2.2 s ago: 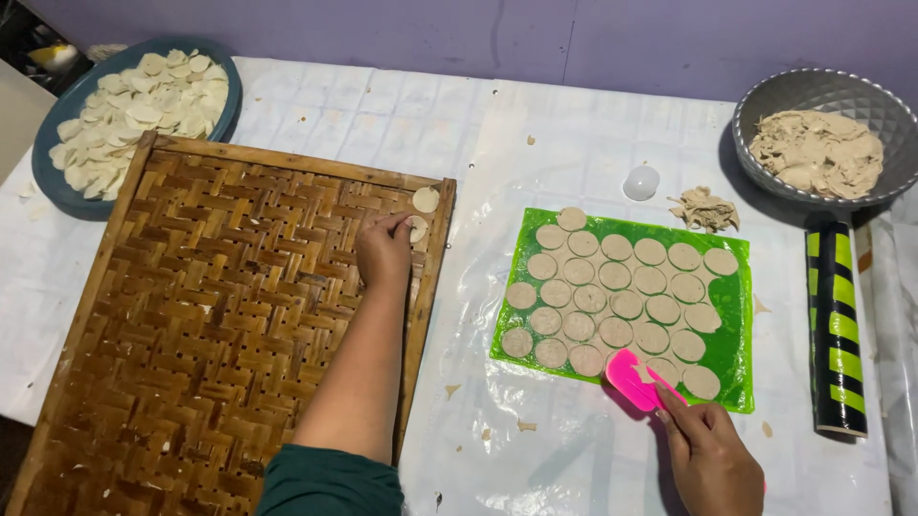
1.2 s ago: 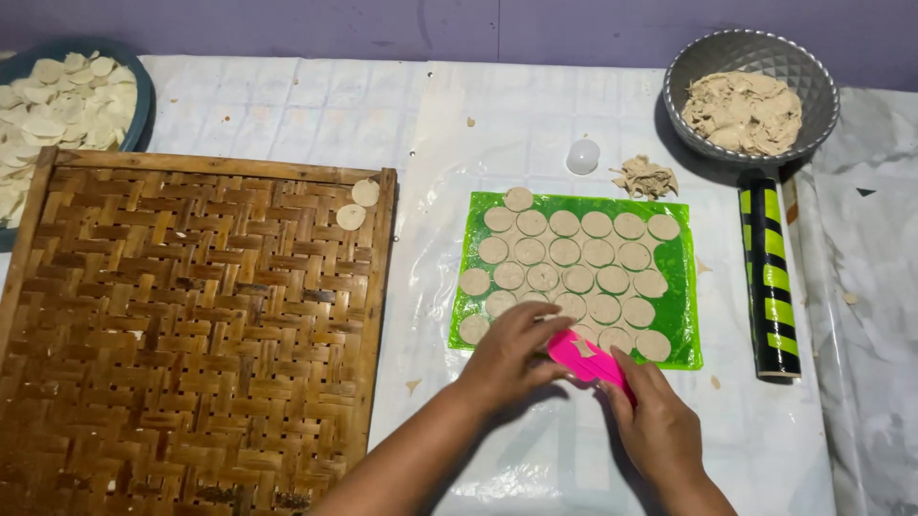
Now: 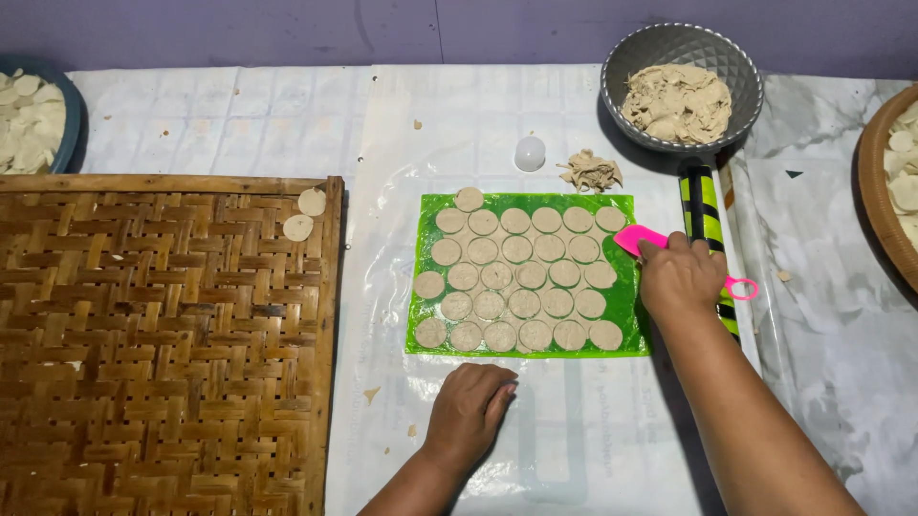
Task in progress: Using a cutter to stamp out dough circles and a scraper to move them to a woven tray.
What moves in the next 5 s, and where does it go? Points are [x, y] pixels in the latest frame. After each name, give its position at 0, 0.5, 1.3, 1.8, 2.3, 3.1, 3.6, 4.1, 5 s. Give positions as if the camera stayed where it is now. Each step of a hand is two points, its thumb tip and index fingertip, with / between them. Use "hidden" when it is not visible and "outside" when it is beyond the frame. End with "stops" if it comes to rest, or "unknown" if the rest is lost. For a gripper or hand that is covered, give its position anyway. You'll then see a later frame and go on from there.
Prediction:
pink plastic spatula: [651, 247] [648, 240] [510, 317] [527, 332] [571, 341] [635, 320] [640, 300] [634, 296] [529, 337]
dough circle: [610, 218] [610, 218] [465, 314] [316, 253] [300, 212] [287, 208] stops
dough circle: [600, 274] [600, 274] [600, 274] [600, 274] [600, 274] [600, 274] [600, 274] [603, 276] [461, 305]
left hand: [509, 390]/[509, 378] [512, 389]/[522, 374] [457, 315]/[461, 312] [307, 259]/[303, 252] [281, 226]/[286, 208] [337, 262]/[331, 233] [470, 360]/[477, 331] [474, 356]/[477, 325] [448, 306]/[455, 299]
right hand: [646, 262]/[643, 250] [641, 256]/[639, 245] [506, 351]/[493, 316] [530, 359]/[522, 330] [576, 371]/[571, 343] [630, 344]/[634, 325] [631, 317]/[638, 305] [624, 315]/[628, 297] [530, 364]/[528, 337]

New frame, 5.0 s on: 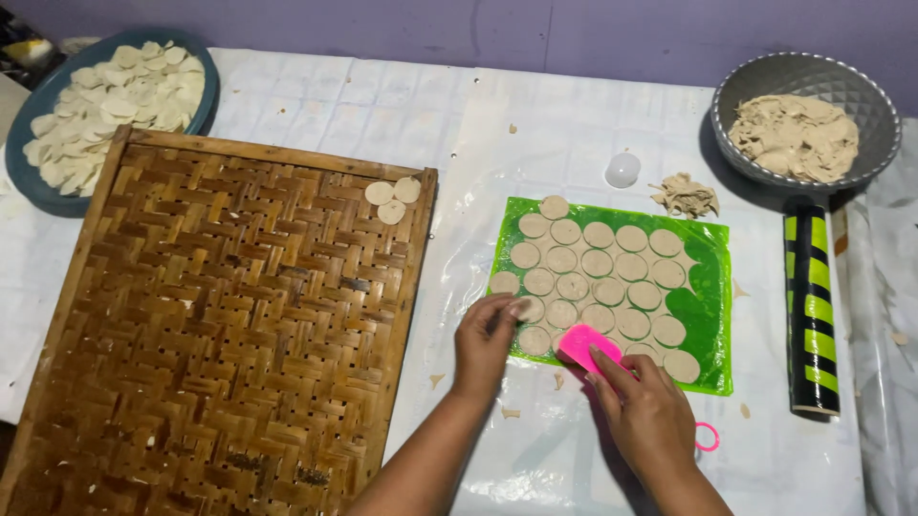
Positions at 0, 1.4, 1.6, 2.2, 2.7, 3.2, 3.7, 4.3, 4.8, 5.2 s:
pink plastic spatula: [595, 353] [727, 367] [748, 384] [726, 395] [709, 378] [636, 398] [634, 398] [627, 390] [627, 390] [733, 370]
dough circle: [528, 308] [362, 208] stops
dough circle: [681, 365] [681, 365] [681, 365] [681, 365] [668, 357] [594, 372] [414, 285] [377, 230] stops
left hand: [516, 308]/[523, 302] [429, 256]/[412, 229] [493, 312]/[486, 283] [545, 370]/[547, 340] [563, 352]/[570, 339] [580, 366]/[580, 366] [411, 285]/[410, 277] [365, 224]/[363, 219] [361, 220]/[359, 214] [435, 271]/[433, 254]
right hand: [592, 380]/[594, 352] [716, 388]/[726, 372] [736, 403]/[748, 387] [717, 416]/[730, 400] [705, 407]/[706, 380] [633, 431]/[633, 402] [624, 421]/[634, 397] [618, 416]/[628, 389] [618, 415]/[629, 389] [719, 395]/[730, 371]

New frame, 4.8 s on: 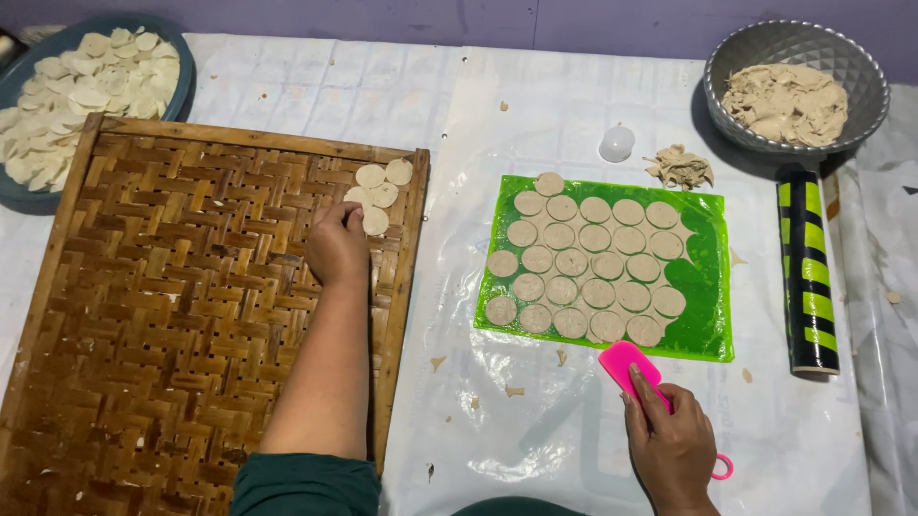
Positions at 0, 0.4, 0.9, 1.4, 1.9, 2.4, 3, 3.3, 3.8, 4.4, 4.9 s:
pink plastic spatula: [634, 373] [828, 371] [850, 371] [835, 366] [755, 398] [634, 383] [594, 348] [612, 344] [776, 349] [828, 326] [880, 342]
dough circle: [667, 301] [667, 301] [667, 301] [667, 301] [585, 334] [453, 282] [349, 220] [347, 217] [354, 221] stops
left hand: [358, 214]/[355, 208] [439, 262]/[435, 245] [558, 357]/[562, 339] [566, 358]/[572, 340] [564, 319]/[587, 335] [455, 280]/[450, 280] [338, 219]/[335, 219] [336, 225]/[331, 217] [416, 260]/[393, 231] [522, 328]/[521, 302] [520, 325]/[520, 301]
right hand: [626, 398]/[636, 371] [724, 373]/[734, 349] [716, 356]/[727, 341] [704, 349]/[713, 335] [628, 379]/[629, 346] [607, 381]/[610, 355] [622, 386]/[625, 358] [635, 386]/[638, 359] [713, 364]/[727, 347] [718, 330]/[725, 309] [696, 223]/[704, 223]

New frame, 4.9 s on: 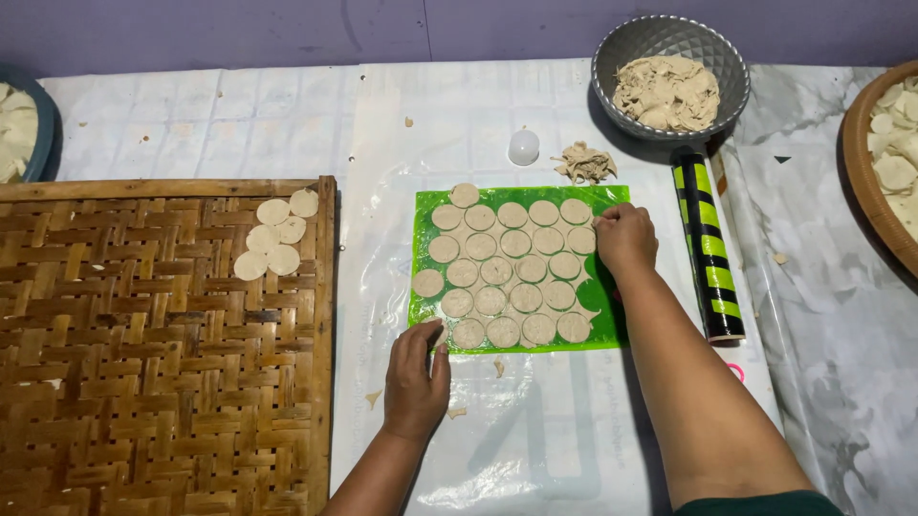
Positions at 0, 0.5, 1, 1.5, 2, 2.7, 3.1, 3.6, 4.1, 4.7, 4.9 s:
bunch of dough trimmings: [595, 224] [594, 225] [601, 240] [593, 271] [599, 281] [574, 305] [578, 312] [555, 308] [549, 292] [559, 274] [546, 288]
right hand: [597, 218]/[604, 217] [597, 223]/[604, 225] [610, 239]/[609, 239] [581, 274]/[593, 271] [605, 277]/[609, 263] [585, 301]/[584, 300] [587, 307]/[589, 302] [556, 310]/[568, 310] [558, 291]/[553, 282] [565, 268]/[565, 265] [551, 285]/[554, 279]

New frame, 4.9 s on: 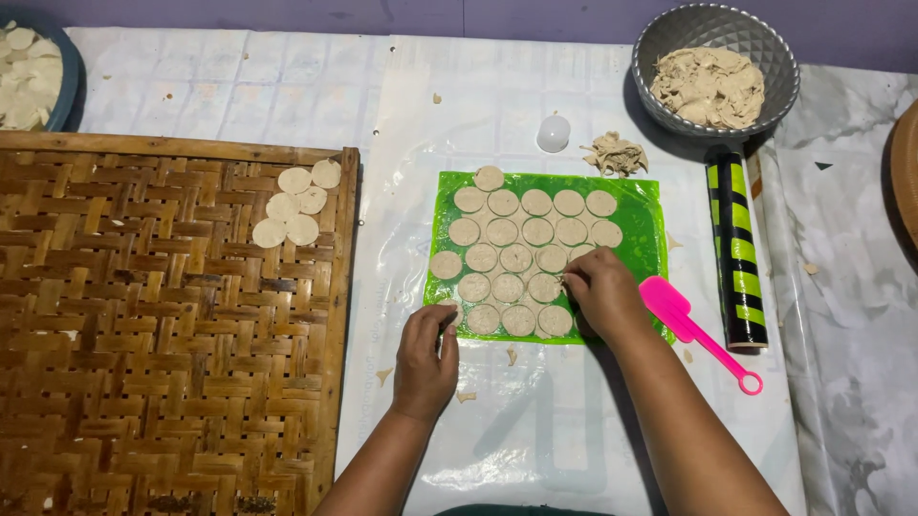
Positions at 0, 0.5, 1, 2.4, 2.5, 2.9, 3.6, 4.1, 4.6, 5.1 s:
pink plastic spatula: [690, 328] [690, 328] [690, 328] [680, 223] [675, 220] [654, 221] [626, 215] [422, 351] [446, 343] [472, 340]
dough circle: [601, 202] [601, 202] [601, 202] [601, 202] [601, 202] [601, 202] [589, 196] [448, 321] [283, 239] [255, 207]
bunch of dough trimmings: [564, 278] [578, 257] [605, 236] hidden hidden hidden hidden [656, 240] stops
left hand: [451, 327]/[452, 311] [451, 326]/[453, 312] [450, 326]/[451, 312] [449, 327]/[452, 311] [448, 328]/[451, 312] [449, 327]/[451, 313] [407, 307]/[421, 296] [441, 318]/[445, 318] [269, 245]/[266, 237] [242, 209]/[235, 206]
right hand: [567, 276]/[571, 270] [582, 253]/[585, 254] [610, 232]/[614, 230] [651, 243]/[659, 229] [648, 240]/[655, 229] [635, 243]/[643, 235] [615, 240]/[617, 223] [493, 361]/[484, 330] [535, 363]/[530, 334] [548, 375]/[544, 347]

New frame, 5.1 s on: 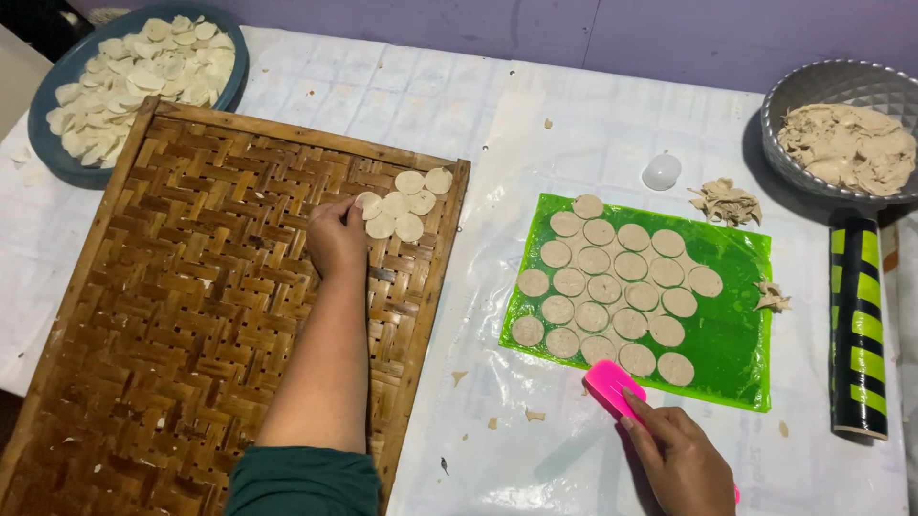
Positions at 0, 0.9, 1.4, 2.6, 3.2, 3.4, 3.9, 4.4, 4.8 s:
pink plastic spatula: [618, 391] [748, 342] [743, 325] [586, 351] [614, 371] [623, 375] [649, 377] [749, 412] [722, 418]
dough circle: [706, 281] [706, 281] [706, 281] [555, 331] [381, 198] [382, 193] stops
left hand: [358, 205]/[352, 202] [525, 357]/[525, 329] [522, 360]/[524, 334] [551, 329]/[552, 328] [368, 192]/[365, 188] [382, 196]/[377, 186] [358, 182]/[352, 167] [501, 318]/[511, 301] [566, 393]/[575, 374]
right hand: [630, 424]/[629, 394] [743, 364]/[751, 352] [735, 343]/[744, 335] [592, 387]/[589, 354] [625, 405]/[623, 376] [634, 409]/[634, 380] [657, 413]/[660, 384] [748, 440]/[757, 423] [726, 448]/[731, 425]

